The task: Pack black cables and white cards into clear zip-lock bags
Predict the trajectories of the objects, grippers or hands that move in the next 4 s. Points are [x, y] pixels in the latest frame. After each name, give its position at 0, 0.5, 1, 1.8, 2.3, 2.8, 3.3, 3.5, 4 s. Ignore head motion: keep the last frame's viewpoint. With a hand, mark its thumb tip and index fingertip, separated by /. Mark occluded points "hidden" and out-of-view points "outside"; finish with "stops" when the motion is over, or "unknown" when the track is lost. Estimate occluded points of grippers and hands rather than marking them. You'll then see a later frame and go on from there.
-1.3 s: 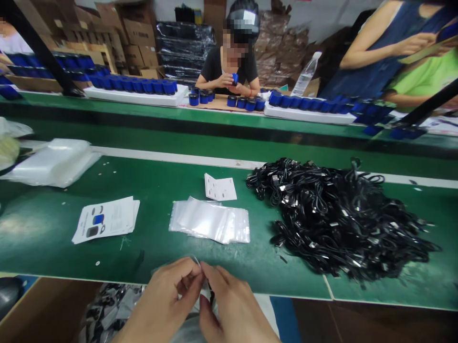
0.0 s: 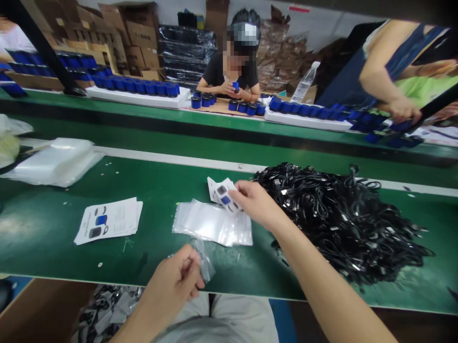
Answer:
clear zip-lock bag: [200, 260] [193, 250] [192, 247] [198, 261] [198, 254] [199, 254] [193, 252] [196, 251] [197, 255]
folded white card: [228, 197] [208, 304] [225, 293] [206, 266] [194, 251] [195, 250] [189, 248] [192, 245] [193, 250]
coiled black cable: hidden hidden hidden hidden [291, 240] [269, 231] [230, 269] [226, 274] [214, 269]
left hand: [202, 261]/[200, 274] [192, 249]/[190, 264] [193, 255]/[194, 264] [211, 284]/[216, 287] [210, 272]/[211, 284] [210, 266]/[211, 280] [208, 265]/[210, 276] [208, 272]/[212, 277] [207, 275]/[210, 282]
right hand: [229, 195]/[235, 204] [213, 290]/[214, 263] [220, 298]/[211, 304] [229, 279]/[229, 269] [279, 238]/[284, 227] [266, 232]/[267, 214] [230, 271]/[225, 268] [225, 274]/[220, 265] [231, 278]/[219, 270]

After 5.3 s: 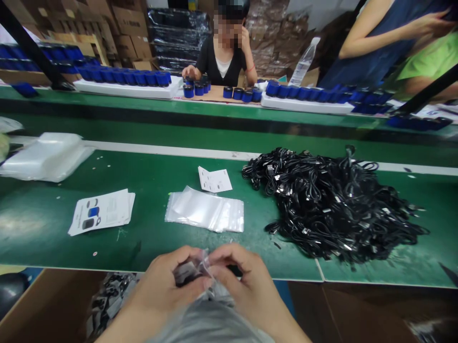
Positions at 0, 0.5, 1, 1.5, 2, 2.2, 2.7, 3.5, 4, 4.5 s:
clear zip-lock bag: [195, 271] [201, 273] [208, 275] [196, 292] hidden hidden hidden hidden hidden hidden
folded white card: [190, 272] [200, 279] [208, 278] [196, 294] hidden hidden hidden hidden hidden hidden
coiled black cable: [188, 273] [197, 278] [208, 276] [193, 295] hidden hidden hidden hidden hidden hidden
clear zip-lock bag: hidden hidden hidden [206, 213] [206, 213] [203, 215] [187, 240] [200, 255] [199, 249] [180, 249]
left hand: [203, 274]/[203, 264] [198, 247]/[204, 252] [204, 255]/[207, 266] [195, 262]/[200, 276] unknown
right hand: [213, 268]/[208, 264] [225, 257]/[222, 270] [220, 258]/[219, 270] [206, 263]/[206, 273] [213, 228]/[204, 227] [211, 226]/[201, 229] [213, 239]/[209, 245] [193, 271]/[201, 274] [200, 267]/[194, 278] [208, 275]/[193, 261]

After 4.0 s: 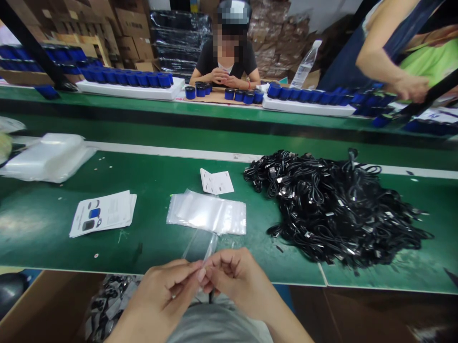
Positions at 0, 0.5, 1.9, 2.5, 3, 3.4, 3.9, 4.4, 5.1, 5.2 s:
clear zip-lock bag: [200, 252] [182, 252] [181, 245] [175, 239] [170, 232] [174, 230] [194, 246] [189, 250] [189, 242] [190, 241]
folded white card: [216, 182] [216, 182] [221, 252] [202, 279] [194, 282] [210, 275] [210, 261] [190, 250] [187, 238] [188, 237]
left hand: [203, 274]/[207, 290] [205, 263]/[202, 282] [193, 249]/[189, 262] [184, 240]/[184, 256] [173, 240]/[172, 251] [179, 244]/[179, 254] [201, 267]/[205, 272] [202, 277]/[208, 283] [205, 259]/[203, 269] [206, 258]/[204, 268]
right hand: [202, 271]/[197, 282] [210, 278]/[195, 265] [225, 226]/[229, 240] [209, 266]/[205, 278] [196, 295]/[216, 246] [205, 278]/[201, 294] [215, 275]/[208, 285] [212, 265]/[210, 278] [329, 244]/[317, 231] [333, 243]/[324, 236]

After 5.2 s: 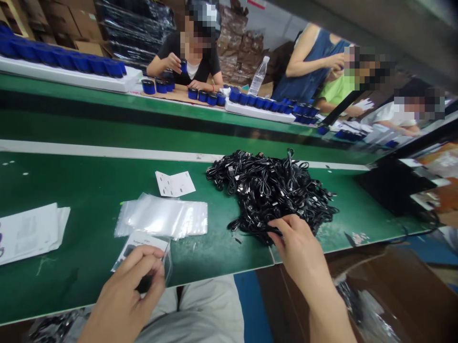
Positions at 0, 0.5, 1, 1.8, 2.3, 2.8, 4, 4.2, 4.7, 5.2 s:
clear zip-lock bag: [145, 253] [140, 254] [140, 257] [155, 285] [162, 290] [157, 303] hidden hidden hidden hidden
folded white card: [141, 250] [138, 249] [136, 253] [150, 288] [161, 295] [157, 307] hidden hidden hidden hidden
coiled black cable: [272, 230] [176, 256] [166, 263] [144, 291] [161, 296] [155, 308] hidden hidden hidden hidden
left hand: [162, 268]/[160, 279] [155, 267]/[157, 279] [151, 277]/[157, 280] [164, 289]/[163, 270] [152, 268]/[154, 279] [159, 275]/[162, 289] outside [83, 318]/[88, 336] unknown
right hand: [277, 229]/[271, 224] [185, 259]/[191, 247] [176, 269]/[173, 264] [170, 274]/[164, 278] [181, 268]/[182, 280] [172, 274]/[167, 288] unknown

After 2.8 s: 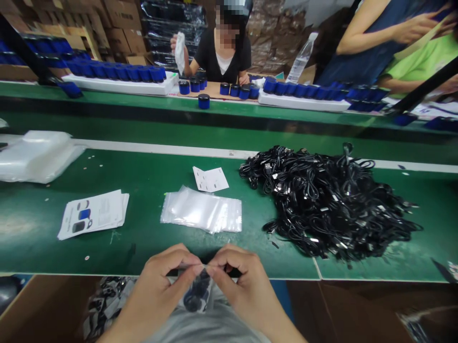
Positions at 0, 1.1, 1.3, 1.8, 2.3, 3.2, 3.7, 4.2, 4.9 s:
clear zip-lock bag: hidden hidden hidden [203, 210] [203, 210] [205, 209] [201, 212] [190, 238] [204, 239]
left hand: [199, 263]/[201, 276] [130, 306]/[135, 316] [142, 285]/[146, 300] unknown

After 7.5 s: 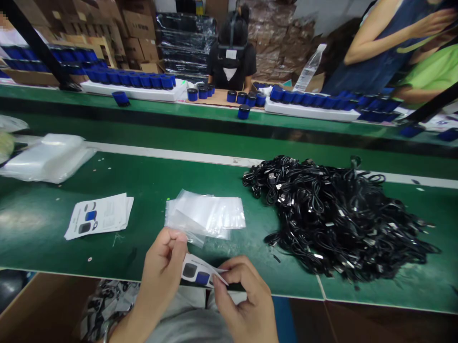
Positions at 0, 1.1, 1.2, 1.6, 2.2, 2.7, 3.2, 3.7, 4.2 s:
clear zip-lock bag: [186, 232] [200, 252] [203, 252] [209, 251] [212, 255] [202, 259] [196, 257] [196, 256] [196, 252]
folded white card: [202, 272] [225, 302] [221, 298] [222, 277] [220, 264] [206, 258] [190, 250] stops
coiled black cable: hidden hidden hidden hidden hidden hidden hidden [260, 212] [215, 273]
left hand: [186, 237]/[184, 250] [198, 256]/[195, 272] [199, 258]/[194, 275] [207, 264]/[208, 279] [212, 276]/[211, 298] [211, 288]/[216, 303] [204, 270]/[205, 285] [208, 260]/[208, 277] [205, 270]/[209, 280]
right hand: [220, 276]/[221, 292] [219, 292]/[213, 285] [219, 294]/[212, 286] [221, 271]/[219, 282] [222, 282]/[221, 285] [227, 288]/[213, 290] [266, 212]/[254, 209] [256, 214]/[252, 216] [227, 276]/[215, 283]

